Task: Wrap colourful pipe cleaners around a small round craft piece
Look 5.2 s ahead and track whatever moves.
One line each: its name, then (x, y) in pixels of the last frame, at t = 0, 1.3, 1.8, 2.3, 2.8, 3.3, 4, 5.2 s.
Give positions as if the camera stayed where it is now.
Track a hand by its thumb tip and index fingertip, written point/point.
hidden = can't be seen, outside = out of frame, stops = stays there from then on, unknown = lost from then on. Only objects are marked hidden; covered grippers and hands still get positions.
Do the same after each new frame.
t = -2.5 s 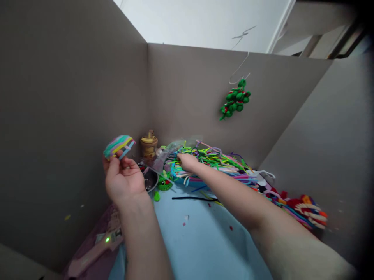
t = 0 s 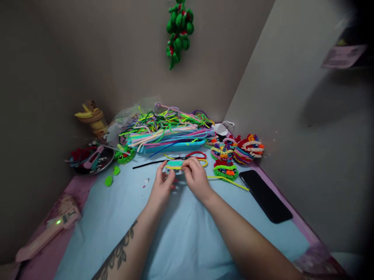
round striped pipe-cleaner craft piece: (175, 166) (176, 179) (176, 177) (177, 177) (176, 175) (177, 176) (178, 175) (179, 172)
yellow pipe cleaner: (216, 178) (213, 180) (220, 196) (177, 174) (222, 206) (219, 203) (224, 202) (227, 211)
left hand: (175, 170)/(167, 161) (175, 177)/(176, 175) (175, 176)/(174, 173) (176, 177)/(178, 175) (175, 177)/(177, 176) (175, 177)/(178, 173) (176, 177)/(178, 173) (176, 178)/(182, 175)
right hand: (186, 166)/(182, 170) (182, 175)/(181, 178) (180, 176)/(179, 177) (180, 174)/(180, 178) (180, 176)/(180, 177) (181, 174)/(181, 179) (185, 176)/(184, 179) (184, 173)/(182, 177)

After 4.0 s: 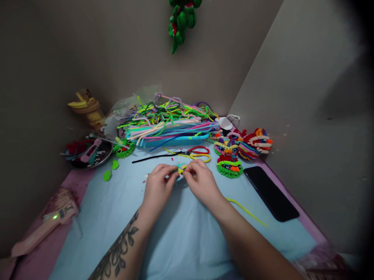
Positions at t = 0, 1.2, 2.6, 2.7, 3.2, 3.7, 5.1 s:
round striped pipe-cleaner craft piece: (179, 171) (180, 167) (171, 169) (170, 168) (169, 167) (171, 168) (176, 169)
yellow pipe cleaner: (228, 200) (233, 210) (233, 207) (238, 211) (185, 177) (181, 174) (227, 187)
left hand: (177, 173)/(179, 168) (177, 174)/(184, 171) (178, 172)/(166, 151) (178, 172)/(165, 151) (178, 171)/(164, 151) (179, 172)/(164, 152) (171, 165)/(172, 154)
right hand: (187, 172)/(186, 175) (186, 168)/(184, 173) (177, 176)/(180, 176) (177, 177)/(180, 176) (177, 178)/(178, 175) (181, 174)/(181, 176) (193, 166)/(187, 165)

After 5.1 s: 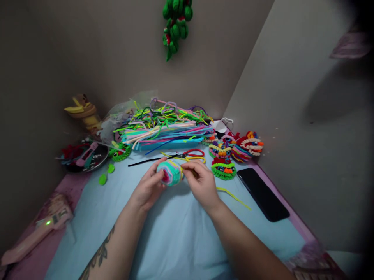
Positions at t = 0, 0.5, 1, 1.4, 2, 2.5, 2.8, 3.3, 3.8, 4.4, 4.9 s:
round striped pipe-cleaner craft piece: (170, 173) (173, 183) (174, 185) (173, 179) (177, 188) (171, 180) (167, 175) (164, 177) (165, 180) (166, 181) (178, 160)
yellow pipe cleaner: (219, 189) (212, 184) (210, 180) (213, 182) (210, 178) (212, 179) (216, 180) (216, 181) (216, 179) (215, 179) (215, 184)
left hand: (165, 169)/(166, 158) (171, 176)/(173, 180) (170, 175)/(172, 176) (171, 179)/(174, 175) (176, 179)/(179, 176) (173, 182)/(170, 162) (167, 180)/(165, 159) (163, 183)/(160, 166) (161, 182)/(161, 168) (160, 180)/(163, 166) (171, 172)/(169, 161)
right hand: (186, 169)/(180, 169) (179, 179)/(176, 181) (184, 180)/(179, 184) (183, 178)/(179, 179) (184, 178)/(182, 183) (187, 176)/(182, 178) (184, 176)/(178, 174) (183, 174)/(176, 173) (182, 177)/(177, 177) (182, 178)/(179, 181) (189, 164)/(187, 168)

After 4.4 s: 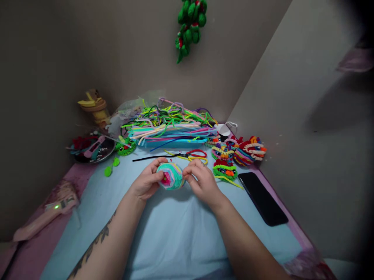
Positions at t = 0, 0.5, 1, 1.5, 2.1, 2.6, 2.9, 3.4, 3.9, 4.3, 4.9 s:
round striped pipe-cleaner craft piece: (170, 176) (182, 157) (173, 159) (175, 161) (177, 160) (175, 161) (177, 163) (174, 163) (150, 154) (149, 154) (166, 157)
yellow pipe cleaner: (217, 177) (217, 182) (211, 182) (214, 181) (211, 178) (209, 178) (208, 178) (211, 178) (184, 168) (184, 169) (197, 157)
left hand: (165, 174)/(167, 162) (175, 168)/(173, 157) (170, 164)/(163, 153) (168, 164)/(168, 159) (172, 165)/(162, 158) (171, 165)/(165, 155) (172, 166)/(170, 158) (168, 164)/(166, 158) (141, 156)/(139, 150) (140, 156)/(138, 150) (158, 160)/(157, 154)
right hand: (186, 174)/(182, 177) (193, 161)/(190, 165) (181, 169)/(180, 171) (182, 165)/(184, 167) (181, 167)/(182, 171) (180, 168)/(181, 171) (180, 168)/(181, 172) (181, 169)/(181, 168) (189, 168)/(187, 168) (188, 170)/(186, 171) (198, 161)/(195, 161)

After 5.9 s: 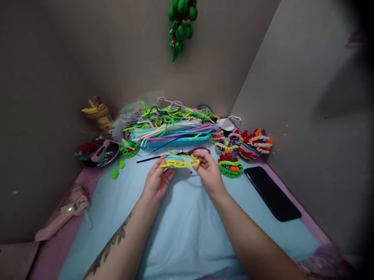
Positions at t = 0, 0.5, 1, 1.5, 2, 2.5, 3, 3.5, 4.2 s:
yellow pipe cleaner: (191, 164) (181, 167) (174, 165) (171, 163) (174, 163) (171, 170) (167, 173) (202, 174) (199, 174)
right hand: (191, 163)/(193, 157) (186, 168)/(187, 162) (183, 168)/(184, 165) (187, 168)/(184, 169) (186, 167)/(184, 162) (184, 168)/(182, 167) (185, 169)/(184, 172) (185, 165)/(186, 167) (185, 165)/(185, 166)

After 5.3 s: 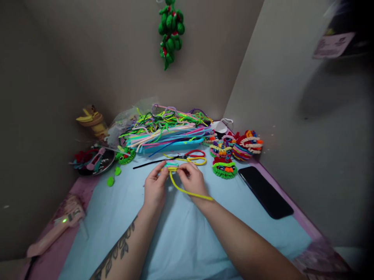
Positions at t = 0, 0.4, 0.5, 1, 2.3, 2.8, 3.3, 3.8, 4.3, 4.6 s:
round striped pipe-cleaner craft piece: (172, 165) (173, 166) (173, 165) (172, 165) (167, 163) (172, 165) (174, 162) (175, 175) (167, 169) (170, 169)
yellow pipe cleaner: (180, 190) (189, 169) (192, 175) (191, 169) (189, 150) (190, 148) (186, 145) (181, 148) (156, 149) (161, 148)
left hand: (168, 168)/(165, 162) (169, 168)/(166, 162) (169, 169)/(166, 162) (169, 168)/(165, 161) (161, 166)/(159, 160) (171, 172)/(167, 166) (169, 173)/(168, 170) (176, 186)/(172, 160) (171, 175)/(164, 157) (172, 174)/(167, 159)
right hand: (179, 170)/(178, 172) (180, 167)/(181, 169) (180, 167)/(180, 169) (177, 169)/(173, 168) (178, 172)/(181, 159) (180, 166)/(178, 166) (181, 165)/(178, 165) (180, 172)/(181, 176) (177, 173)/(175, 171) (176, 175)/(178, 180)

